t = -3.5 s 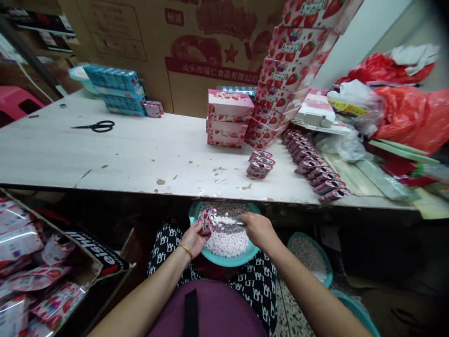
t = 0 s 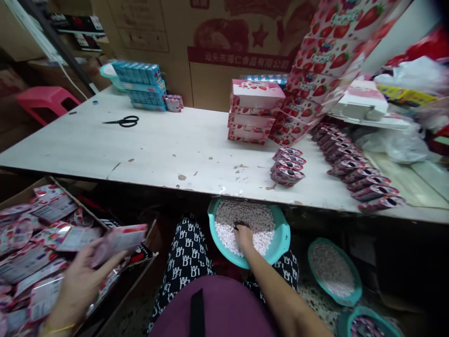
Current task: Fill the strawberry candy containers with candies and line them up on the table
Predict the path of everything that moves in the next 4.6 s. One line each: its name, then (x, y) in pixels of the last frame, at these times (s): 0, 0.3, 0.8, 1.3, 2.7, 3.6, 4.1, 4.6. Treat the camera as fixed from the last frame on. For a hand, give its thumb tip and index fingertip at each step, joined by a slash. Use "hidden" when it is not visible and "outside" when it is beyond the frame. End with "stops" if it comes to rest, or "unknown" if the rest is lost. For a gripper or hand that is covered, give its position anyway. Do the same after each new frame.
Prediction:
metal candy scoop: (236, 227) (240, 222) (252, 222) (265, 229) (246, 221) (257, 194) (245, 214) (237, 228)
strawberry candy container: (121, 242) (205, 222) (231, 221) (234, 225) (226, 217) (264, 195) (280, 183) (280, 183)
left hand: (126, 254)/(111, 240) (211, 230)/(206, 218) (236, 226)/(238, 216) (236, 219)/(238, 219) (226, 218)/(227, 213) (234, 217)/(231, 211) (113, 268)/(104, 243) unknown
right hand: (238, 230)/(238, 229) (248, 228)/(245, 222) (266, 227)/(260, 221) (280, 235)/(273, 227) (262, 224)/(256, 223) (268, 207)/(265, 191) unknown

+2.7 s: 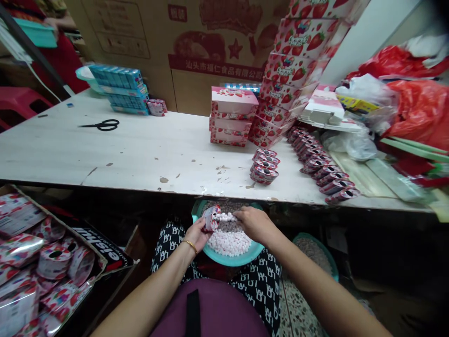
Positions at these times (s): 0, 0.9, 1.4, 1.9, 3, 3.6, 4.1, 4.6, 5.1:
metal candy scoop: (226, 219) (236, 193) (227, 213) (221, 228) (235, 218) (220, 222) (227, 221) (229, 219) (234, 209)
strawberry candy container: (210, 218) (244, 194) (258, 181) stops
strawberry candy container: hidden hidden hidden hidden (208, 222) (191, 221) (211, 223) (210, 221) (210, 219)
left hand: (207, 218)/(209, 213) (213, 215)/(211, 210) (85, 280)/(75, 254) unknown
right hand: (239, 221)/(235, 220) (245, 204)/(243, 189) unknown

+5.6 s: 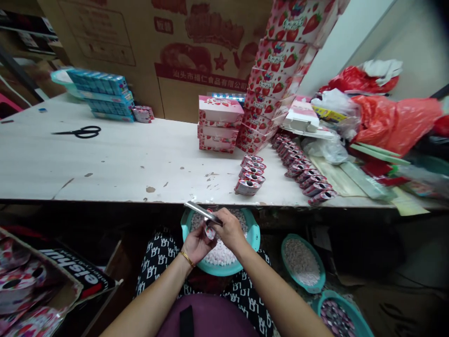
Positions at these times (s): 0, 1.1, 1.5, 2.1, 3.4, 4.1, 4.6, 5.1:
metal candy scoop: (203, 213) (211, 238) (213, 246) (222, 226) (216, 230) (233, 232) (225, 242) (219, 236)
strawberry candy container: (210, 230) hidden hidden (245, 194) stops
strawberry candy container: hidden hidden outside (196, 229) (189, 227) (200, 231) (197, 225) (193, 234)
left hand: (205, 224)/(208, 222) (38, 297)/(10, 288) outside (198, 236)/(198, 225) (189, 233)/(189, 222) (201, 236)/(200, 226) (202, 231)/(196, 220) (189, 239)/(191, 228)

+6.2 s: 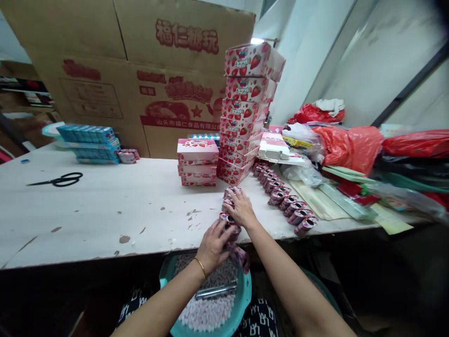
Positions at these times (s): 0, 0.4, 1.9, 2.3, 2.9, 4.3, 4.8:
left hand: (229, 249)/(236, 229) (228, 234)/(238, 226) (116, 290)/(94, 279) unknown
right hand: (224, 207)/(229, 192) (227, 201)/(230, 191) (216, 231)/(210, 222) unknown

